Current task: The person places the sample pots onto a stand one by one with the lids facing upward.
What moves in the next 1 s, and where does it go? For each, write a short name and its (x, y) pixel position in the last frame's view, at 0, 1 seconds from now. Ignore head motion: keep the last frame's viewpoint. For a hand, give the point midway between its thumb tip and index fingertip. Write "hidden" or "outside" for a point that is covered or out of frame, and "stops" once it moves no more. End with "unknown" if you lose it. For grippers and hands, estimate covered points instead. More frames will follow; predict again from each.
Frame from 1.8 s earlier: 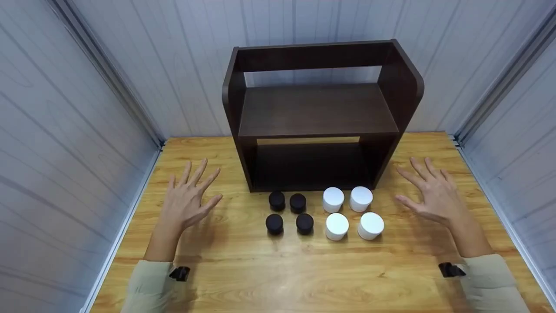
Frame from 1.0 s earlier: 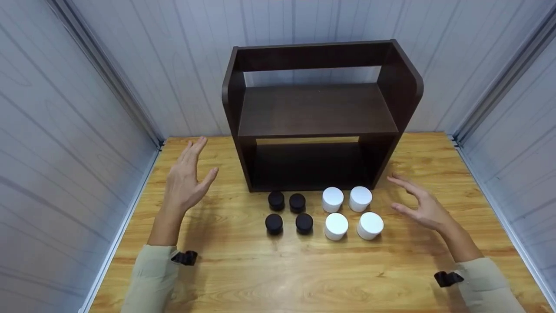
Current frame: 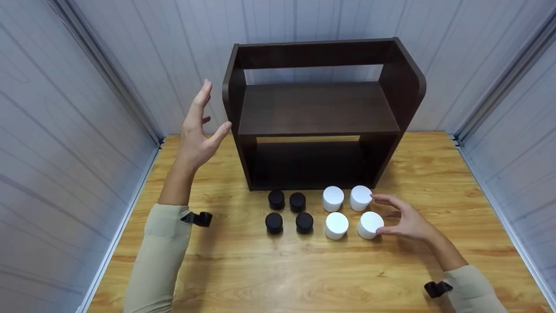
left hand: (217, 104) (229, 93)
right hand: (372, 212) (368, 223)

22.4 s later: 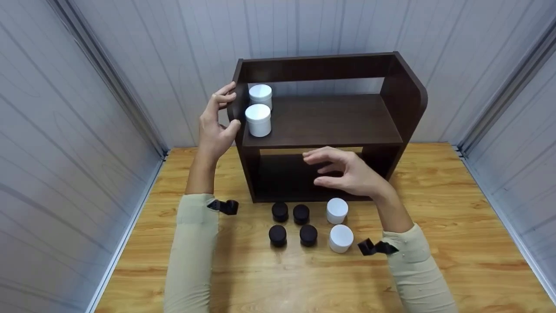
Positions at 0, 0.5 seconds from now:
right hand: (308, 171) (322, 184)

